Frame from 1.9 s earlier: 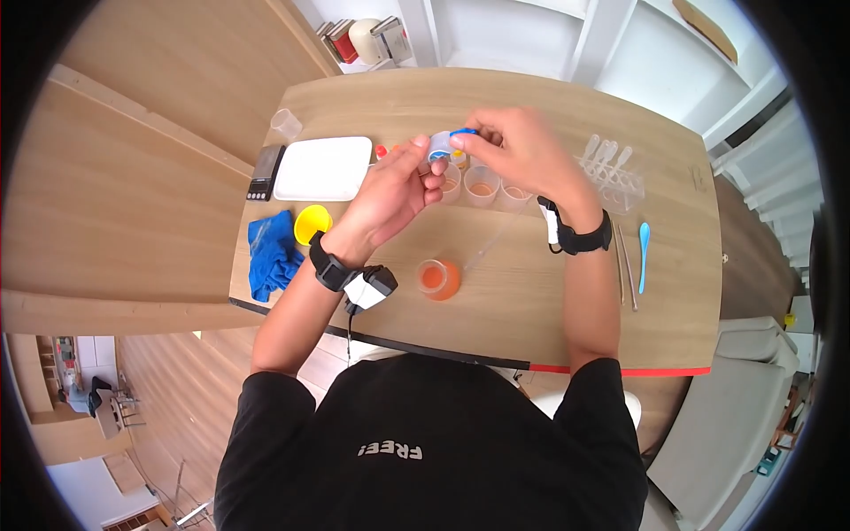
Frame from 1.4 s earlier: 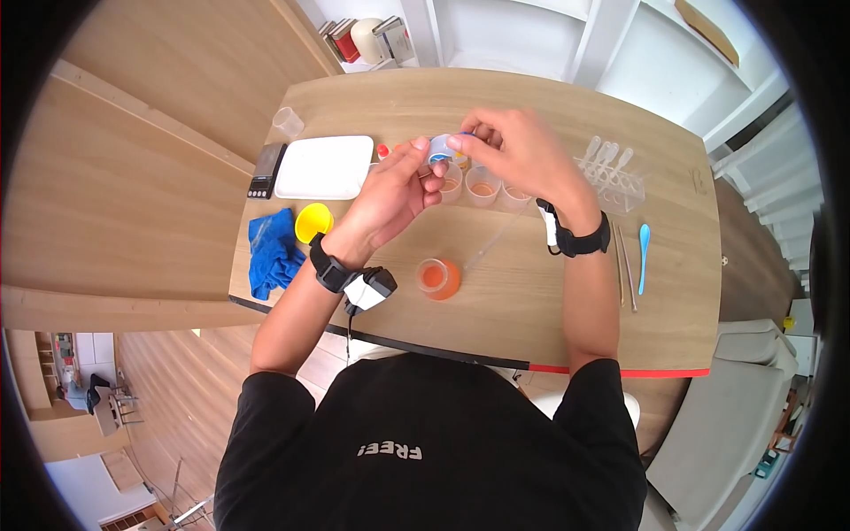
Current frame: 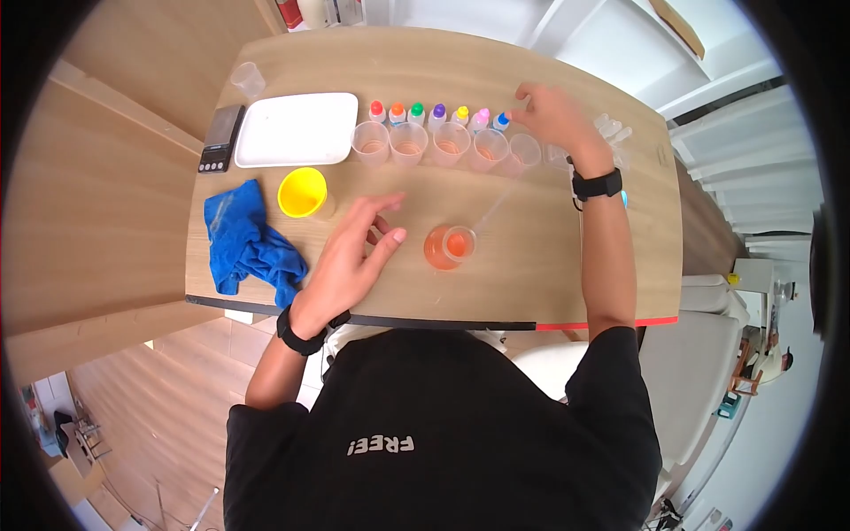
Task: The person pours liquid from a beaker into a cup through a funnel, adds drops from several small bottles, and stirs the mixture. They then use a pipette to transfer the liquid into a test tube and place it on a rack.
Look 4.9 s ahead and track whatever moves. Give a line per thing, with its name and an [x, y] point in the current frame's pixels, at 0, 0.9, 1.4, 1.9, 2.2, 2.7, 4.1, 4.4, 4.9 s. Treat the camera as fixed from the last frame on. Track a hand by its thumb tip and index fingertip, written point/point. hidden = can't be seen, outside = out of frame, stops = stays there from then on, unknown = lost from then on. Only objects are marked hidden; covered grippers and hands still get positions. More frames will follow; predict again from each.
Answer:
yellow funnel: [303, 192] [303, 192] [303, 192] [303, 192] [303, 192] [303, 192] [380, 214] stops
clear glass beaker: [323, 206] [323, 206] [323, 206] [323, 206] hidden hidden [379, 223] [384, 224] hidden
clear plastic cup: [523, 153] [523, 153] [523, 153] [523, 153] [523, 153] [523, 153] [542, 153] [482, 163] [399, 187]
left hand: [403, 236]/[401, 199] [380, 253]/[384, 232] [376, 272]/[383, 243] [351, 274]/[357, 252] [342, 267]/[342, 243] [311, 226]/[259, 155] [389, 246]/[381, 174] [397, 239]/[381, 177] [403, 233]/[380, 177]
right hand: [513, 112]/[522, 99] [519, 264]/[523, 253] [481, 256]/[478, 223] [490, 224]/[485, 208] [490, 228]/[486, 223] [531, 231]/[531, 212] [531, 168]/[542, 129] [486, 190]/[489, 121] [434, 198]/[380, 156]

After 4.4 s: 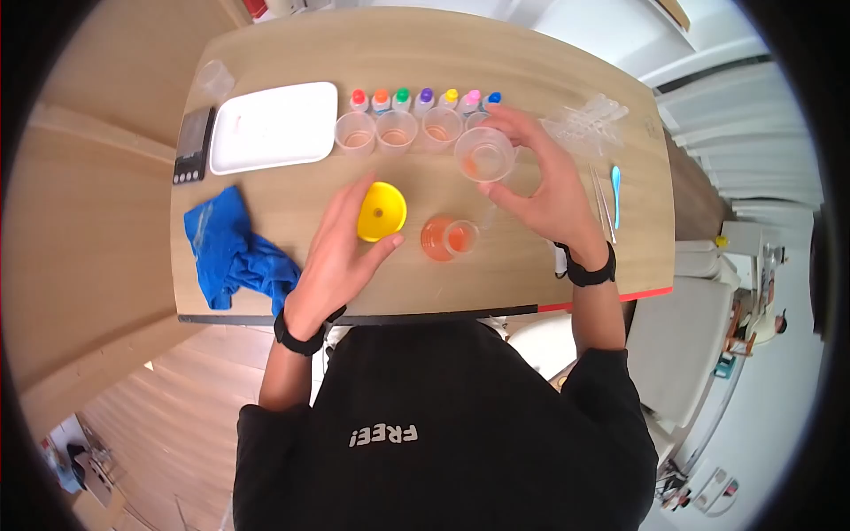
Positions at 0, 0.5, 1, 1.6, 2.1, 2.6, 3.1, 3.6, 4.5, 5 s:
yellow funnel: [379, 211] [376, 207] [376, 208] [378, 209] [380, 206] [380, 206] [363, 207] [343, 211] [352, 212] [350, 215]
clear glass beaker: [379, 222] hidden hidden hidden [376, 222] [374, 221] [360, 223] hidden hidden hidden
clear plastic cup: [483, 155] [400, 184] [385, 198] [481, 146] [544, 117] [524, 129] [512, 132] [494, 137] stops
clear plastic cup: [355, 133] [355, 133] [355, 133] [355, 133] [355, 133] [355, 133] [355, 133] [352, 136] [362, 199] [354, 161]
left hand: [395, 238]/[372, 173] [401, 231]/[370, 174] [401, 232]/[369, 168] [400, 230]/[375, 186] [400, 231]/[376, 174] [400, 228]/[375, 173] [385, 230]/[357, 176] [368, 231]/[334, 181] [377, 234]/[343, 182] [377, 235]/[344, 181]
right hand: [487, 182]/[488, 109] [432, 193]/[371, 154] [427, 202]/[361, 174] [405, 212]/[352, 196] [534, 136]/[551, 83] [513, 144]/[520, 105] [454, 127]/[447, 76] [364, 154]/[337, 121] [397, 197]/[338, 189] [386, 216]/[324, 209]

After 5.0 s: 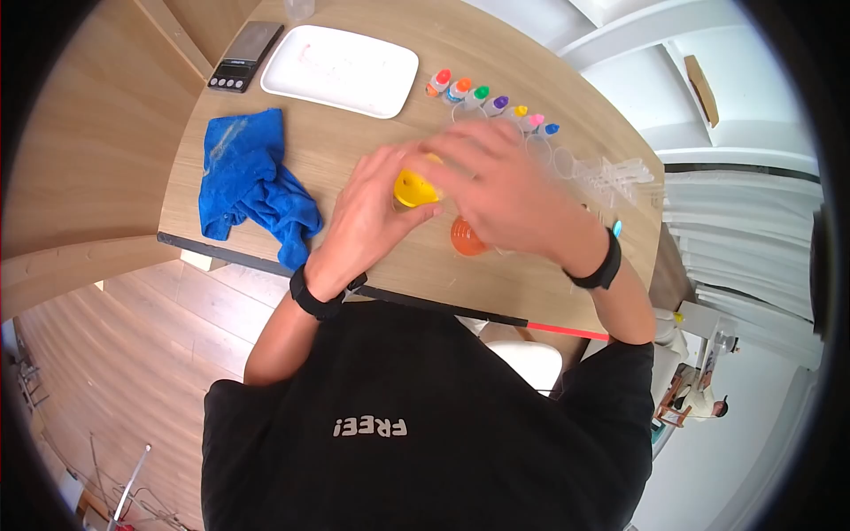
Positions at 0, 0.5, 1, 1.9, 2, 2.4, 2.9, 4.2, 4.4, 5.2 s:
clear plastic cup: [442, 131] [442, 98] [434, 106] stops
clear plastic cup: [466, 114] [470, 118] [474, 123] [482, 154] [471, 165] [447, 175] [437, 178] [474, 120] stops
clear plastic cup: hidden hidden hidden hidden hidden hidden hidden hidden [512, 131] [510, 158]
right hand: [460, 193]/[414, 163] [451, 118]/[436, 73] [463, 119]/[465, 85] [497, 172]/[468, 121] [488, 177]/[444, 121] [451, 198]/[419, 131] [432, 210]/[423, 154] [468, 138]/[471, 97] [496, 145]/[505, 108] [515, 179]/[502, 135]

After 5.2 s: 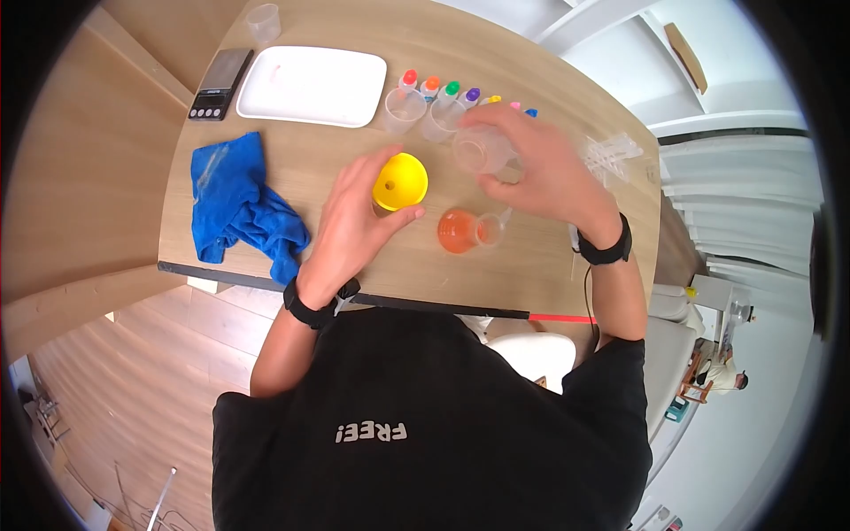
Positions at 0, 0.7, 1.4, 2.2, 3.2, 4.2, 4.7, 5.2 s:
clear plastic cup: [481, 150] [418, 172] [459, 145] [503, 119] [484, 131] stops
clear plastic cup: hidden hidden [503, 145] [503, 145] [521, 145] [417, 171] [406, 177] [484, 152]
right hand: [488, 171]/[465, 128] [436, 184]/[369, 130] [421, 198]/[357, 177] [508, 134]/[508, 76] [512, 153]/[519, 118] [435, 187]/[386, 134] [428, 191]/[381, 153] [418, 195]/[389, 171]

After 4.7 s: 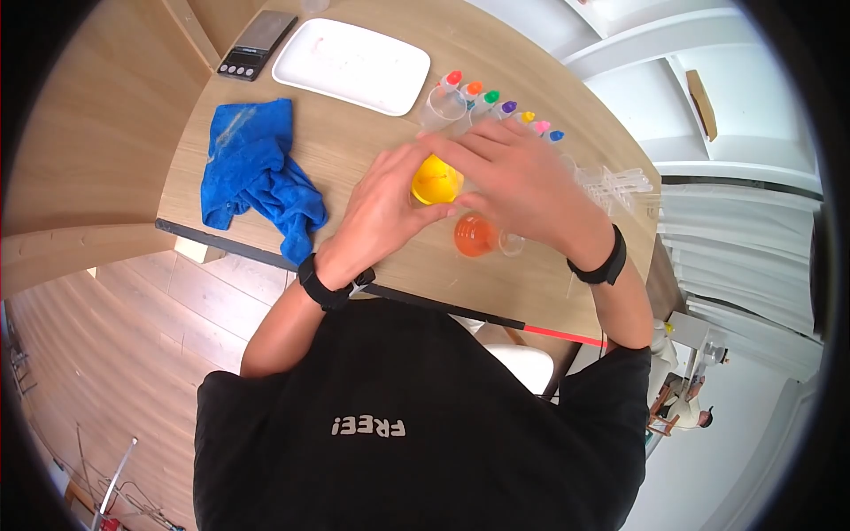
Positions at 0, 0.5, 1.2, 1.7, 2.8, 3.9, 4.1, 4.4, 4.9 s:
yellow funnel: [437, 179] [427, 186] [436, 179] hidden [441, 183] [541, 245] [528, 240] [557, 245] [557, 245]
clear glass beaker: hidden hidden hidden hidden [427, 193] [427, 185] [427, 184] [432, 181] [570, 308]
clear plastic cup: [454, 174] [524, 165] [592, 160] [572, 155] [537, 160] stops
right hand: [464, 192]/[432, 145] [455, 193]/[433, 165] [578, 162]/[601, 119] [568, 165]/[587, 130] [459, 180]/[460, 157] [552, 236]/[546, 210] [536, 234]/[535, 206] [586, 290]/[621, 255] [513, 320]/[573, 277]

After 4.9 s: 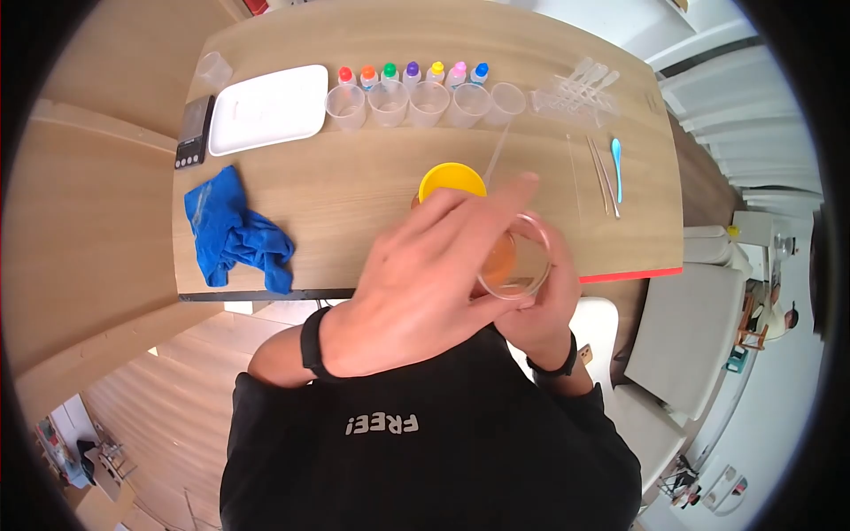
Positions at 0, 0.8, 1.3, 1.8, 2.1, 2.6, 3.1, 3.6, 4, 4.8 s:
clear glass beaker: [513, 256] [509, 202] [510, 193] [511, 191] [509, 192] [511, 193] [510, 195] [500, 192] [486, 195] [537, 184]
left hand: [510, 299]/[522, 172] [464, 237]/[457, 148] [464, 239]/[457, 159] [464, 236]/[455, 158] [461, 233]/[456, 159] [459, 233]/[455, 157] [460, 229]/[453, 158] [458, 233]/[453, 159] [457, 233]/[450, 161] [464, 237]/[448, 143]
right hand: [460, 288]/[511, 217] [512, 230]/[506, 169] [516, 221]/[500, 161] [520, 217]/[500, 162] [525, 215]/[503, 158] [525, 213]/[495, 157] [526, 211]/[487, 163] [522, 203]/[470, 178] [504, 205]/[460, 186] [518, 224]/[526, 156]

